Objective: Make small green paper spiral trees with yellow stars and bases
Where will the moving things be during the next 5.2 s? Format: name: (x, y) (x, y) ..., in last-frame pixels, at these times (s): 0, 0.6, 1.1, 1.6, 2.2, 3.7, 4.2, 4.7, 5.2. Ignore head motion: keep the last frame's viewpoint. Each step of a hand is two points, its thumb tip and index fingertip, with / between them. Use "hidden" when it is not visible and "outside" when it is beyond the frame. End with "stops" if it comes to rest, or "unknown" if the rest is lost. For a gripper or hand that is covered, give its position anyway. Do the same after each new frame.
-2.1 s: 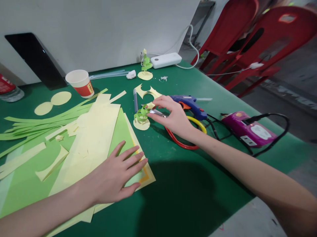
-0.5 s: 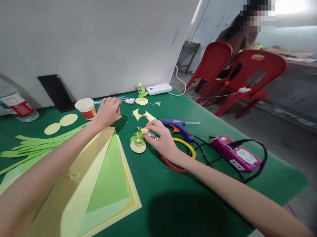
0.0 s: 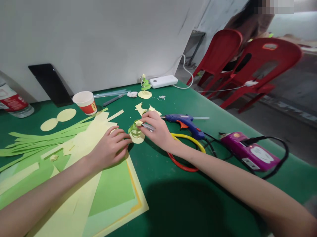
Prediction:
left hand: (127, 145)/(132, 143) (128, 146)/(134, 142) (129, 148)/(137, 143) (129, 148)/(136, 143) (129, 148)/(137, 143) (129, 147)/(136, 143) (129, 147)/(136, 144) (132, 136)/(131, 133) (140, 133)/(139, 134)
right hand: (139, 125)/(138, 127) (139, 125)/(141, 129) (139, 126)/(141, 129) (138, 127)/(137, 124) (148, 131)/(147, 125) (142, 127)/(139, 124) (140, 128)/(139, 125) (139, 127)/(136, 125) (147, 127)/(138, 119)

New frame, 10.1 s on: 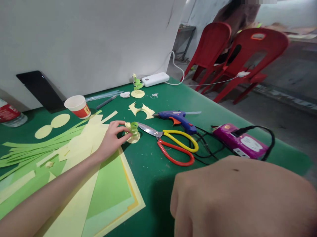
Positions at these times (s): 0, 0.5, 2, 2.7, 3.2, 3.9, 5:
right hand: outside outside (143, 95)/(144, 93) (142, 96)/(140, 94) (141, 98)/(140, 95) (146, 100)/(144, 97) (140, 98)/(139, 95)

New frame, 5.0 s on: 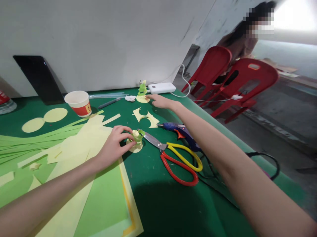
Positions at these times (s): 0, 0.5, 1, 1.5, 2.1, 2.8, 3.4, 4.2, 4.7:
right hand: (146, 103)/(145, 100) (156, 105)/(157, 104) (153, 106)/(152, 105) (154, 106)/(154, 105) (157, 103)/(157, 102) (152, 149)/(145, 150) unknown

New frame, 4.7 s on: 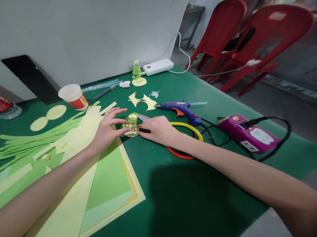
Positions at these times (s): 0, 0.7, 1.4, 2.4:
left hand: (132, 129)/(131, 126) (122, 143)/(127, 137) (119, 141)/(125, 138) (120, 141)/(124, 140)
right hand: (138, 132)/(140, 132) (138, 132)/(140, 132) (143, 125)/(142, 127) (142, 123)/(139, 118)

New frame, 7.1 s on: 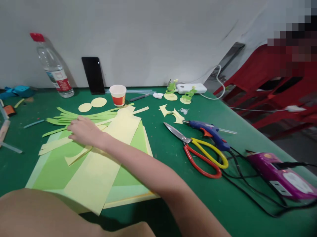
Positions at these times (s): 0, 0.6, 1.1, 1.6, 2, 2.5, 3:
wide pale yellow paper strip: (57, 144) (75, 118) (150, 113) (150, 136) (162, 145) (168, 147) (167, 150)
right hand: (69, 138)/(73, 136) (82, 129)/(89, 130) (148, 125)/(142, 134) (160, 139)/(155, 139) (165, 141)/(168, 146) (171, 142)/(174, 148) (169, 147)/(176, 153)

